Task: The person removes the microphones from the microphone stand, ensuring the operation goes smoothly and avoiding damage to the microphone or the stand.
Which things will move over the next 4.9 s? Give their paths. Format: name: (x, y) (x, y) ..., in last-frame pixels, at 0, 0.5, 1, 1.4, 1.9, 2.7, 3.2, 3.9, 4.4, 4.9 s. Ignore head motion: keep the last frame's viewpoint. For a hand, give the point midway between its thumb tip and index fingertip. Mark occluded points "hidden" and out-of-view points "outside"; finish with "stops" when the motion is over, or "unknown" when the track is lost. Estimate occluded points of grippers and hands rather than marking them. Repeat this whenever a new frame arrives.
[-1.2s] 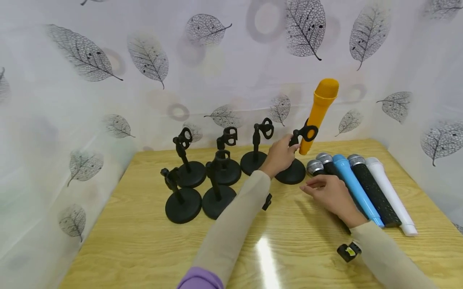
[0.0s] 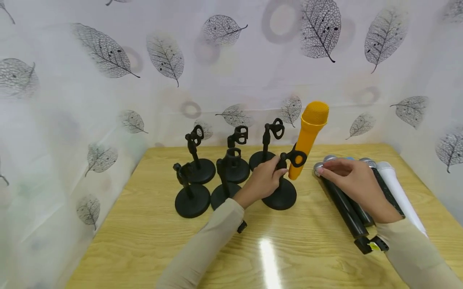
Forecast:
orange microphone: (307, 139) (292, 144) (289, 146) (288, 146) (289, 146) (292, 136) (307, 109) (317, 122) (313, 163) (313, 189)
black microphone stand: (281, 179) (269, 185) (266, 187) (265, 186) (266, 186) (266, 186) (266, 186) (266, 185) (267, 184) (268, 178)
left hand: (285, 170) (273, 176) (272, 176) (271, 166) (272, 168) (272, 168) (271, 169) (271, 173) (271, 176) (272, 171)
right hand: (320, 169) (301, 155) (286, 152) (285, 150) (286, 149) (288, 140) (299, 117) (314, 123) (309, 158) (308, 180)

